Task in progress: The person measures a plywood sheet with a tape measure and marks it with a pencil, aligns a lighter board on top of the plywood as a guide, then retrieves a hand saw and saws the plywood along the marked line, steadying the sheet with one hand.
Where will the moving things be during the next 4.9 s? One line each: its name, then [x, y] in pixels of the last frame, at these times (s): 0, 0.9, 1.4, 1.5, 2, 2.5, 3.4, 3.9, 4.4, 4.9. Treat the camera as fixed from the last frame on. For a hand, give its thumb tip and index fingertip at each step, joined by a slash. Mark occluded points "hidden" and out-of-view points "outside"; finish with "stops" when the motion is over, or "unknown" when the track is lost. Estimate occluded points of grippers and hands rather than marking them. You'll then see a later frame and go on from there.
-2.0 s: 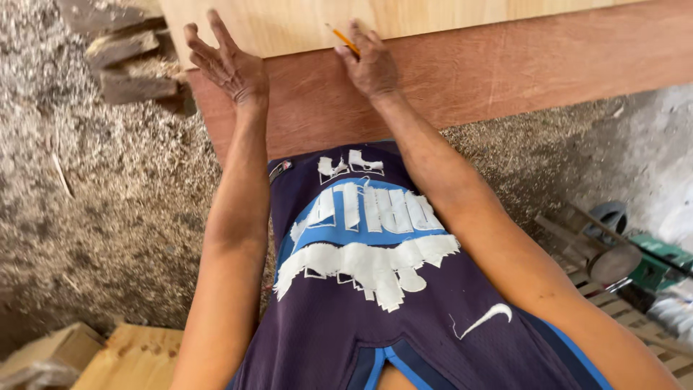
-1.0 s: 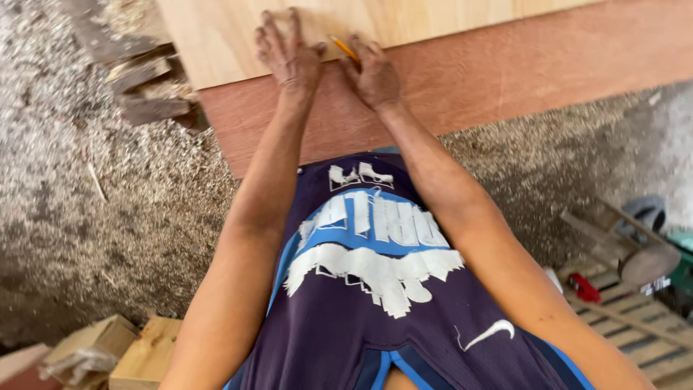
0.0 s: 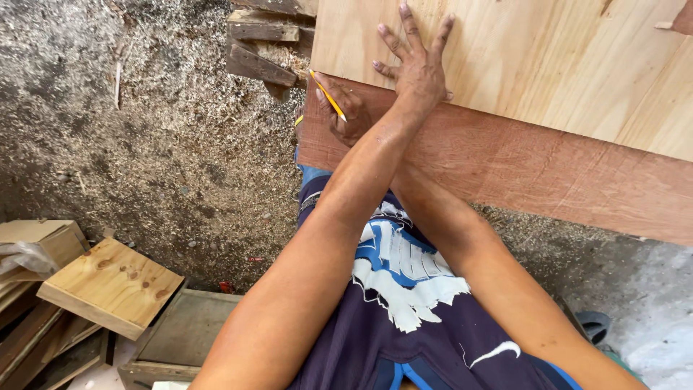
yellow pencil: [328, 96] [319, 98] [371, 97] [398, 131] [456, 130] [450, 127] [508, 133] [555, 141] [551, 138] [616, 155]
left hand: [449, 98]/[452, 14] [449, 105]/[446, 21] [444, 105]/[438, 29] [442, 104]/[438, 26] [435, 98]/[430, 14] [456, 66]/[511, 64] [479, 97]/[553, 101] [524, 95]/[550, 107] [561, 98]/[610, 126] [595, 123]/[617, 120]
right hand: [318, 113]/[319, 111] [330, 111]/[330, 103] [370, 118]/[371, 107] [387, 118]/[390, 106] [449, 124]/[458, 112] [446, 119]/[450, 111] [505, 125]/[495, 130] [552, 133]/[547, 133] [548, 131]/[546, 132] [615, 147]/[606, 148]

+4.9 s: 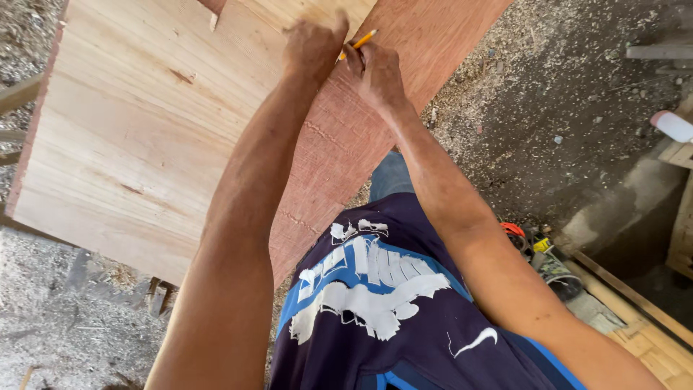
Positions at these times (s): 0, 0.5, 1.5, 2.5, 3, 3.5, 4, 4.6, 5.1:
yellow pencil: [358, 43] outside [405, 3] outside outside outside outside outside outside
light notched wooden board: [173, 108] [173, 108] [173, 108] [233, 33] outside outside outside outside outside
left hand: [328, 39]/[336, 11] [315, 45]/outside [306, 64]/[292, 5] [345, 20]/[332, 47] outside/[363, 10] outside/[377, 1] outside outside outside
right hand: [346, 47]/[349, 51] outside [388, 15]/[391, 31] outside outside outside outside outside outside

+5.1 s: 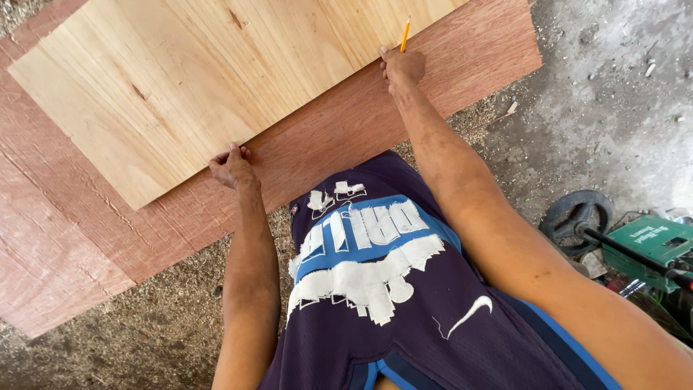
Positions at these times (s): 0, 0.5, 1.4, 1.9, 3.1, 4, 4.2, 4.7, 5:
yellow pencil: [405, 35] [410, 23] [417, 28] [419, 28] [415, 29] [412, 32] [411, 33] [408, 43] [407, 44]
light notched wooden board: [222, 65] [310, 52] [325, 46] [330, 45] [324, 49] [319, 57] [314, 61] [246, 97] [204, 89]
left hand: [230, 142]/[226, 151] [218, 157]/[213, 165] [172, 178]/[162, 179] [176, 171]/[178, 175] [185, 174]/[191, 197] [169, 164]/[184, 175] [172, 165]/[182, 178] [165, 172]/[168, 180] [184, 161]/[174, 175]
right hand: [381, 46]/[384, 55] [386, 34]/[388, 41] [392, 40]/[396, 50] [390, 37]/[392, 45] [388, 36]/[388, 46] [385, 37]/[386, 49] [386, 40]/[384, 51] [381, 41]/[383, 55] [381, 44]/[384, 58]

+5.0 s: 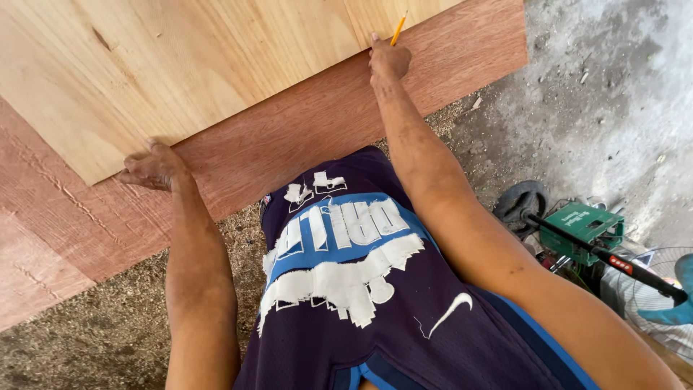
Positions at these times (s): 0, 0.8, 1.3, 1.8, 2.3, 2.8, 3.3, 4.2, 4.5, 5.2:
light notched wooden board: [179, 56] [176, 53] [176, 54] [177, 51] [174, 48] [173, 44] [174, 40] [176, 41] [185, 49] [318, 30]
left hand: [146, 139]/[133, 155] [162, 127]/[124, 161] [164, 124]/[144, 162] [160, 124]/[122, 159] [160, 124]/[135, 159] [159, 124]/[123, 155] [161, 127]/[122, 157] [165, 122]/[132, 152] [168, 123]/[131, 153] [162, 129]/[134, 145]

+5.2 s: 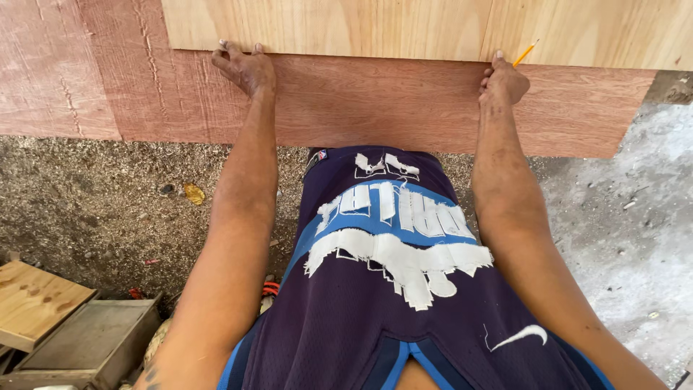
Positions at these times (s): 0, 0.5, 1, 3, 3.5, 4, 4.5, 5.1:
yellow pencil: [524, 54] [522, 54] [518, 56] hidden [433, 80] [466, 66] [465, 82] [452, 82]
light notched wooden board: [439, 28] [431, 29] [384, 21] outside stops
left hand: [255, 36]/[221, 36] [265, 34]/[216, 36] [263, 42]/[218, 21] [472, 45]/[511, 60] [476, 37]/[513, 37] [435, 43]/[468, 27] [355, 46]/[389, 57] [352, 47]/[388, 58]

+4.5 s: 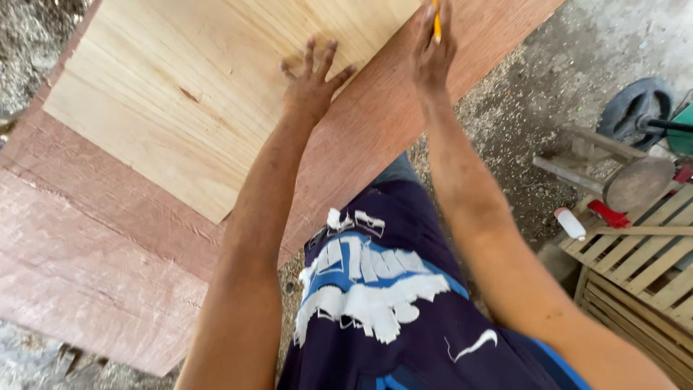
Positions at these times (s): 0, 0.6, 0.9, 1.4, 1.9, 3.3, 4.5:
yellow pencil: [436, 21] [424, 30] [379, 80] [310, 167] [320, 143] [245, 246] [319, 168]
light notched wooden board: [222, 76] [222, 76] [222, 76] [222, 76] [222, 76] [222, 76] [216, 211]
right hand: [428, 5]/outside [416, 14]/outside [369, 70]/[381, 44] [303, 156]/[310, 136] [314, 131]/[321, 109] [237, 243]/[238, 235] [272, 177]/[270, 158]

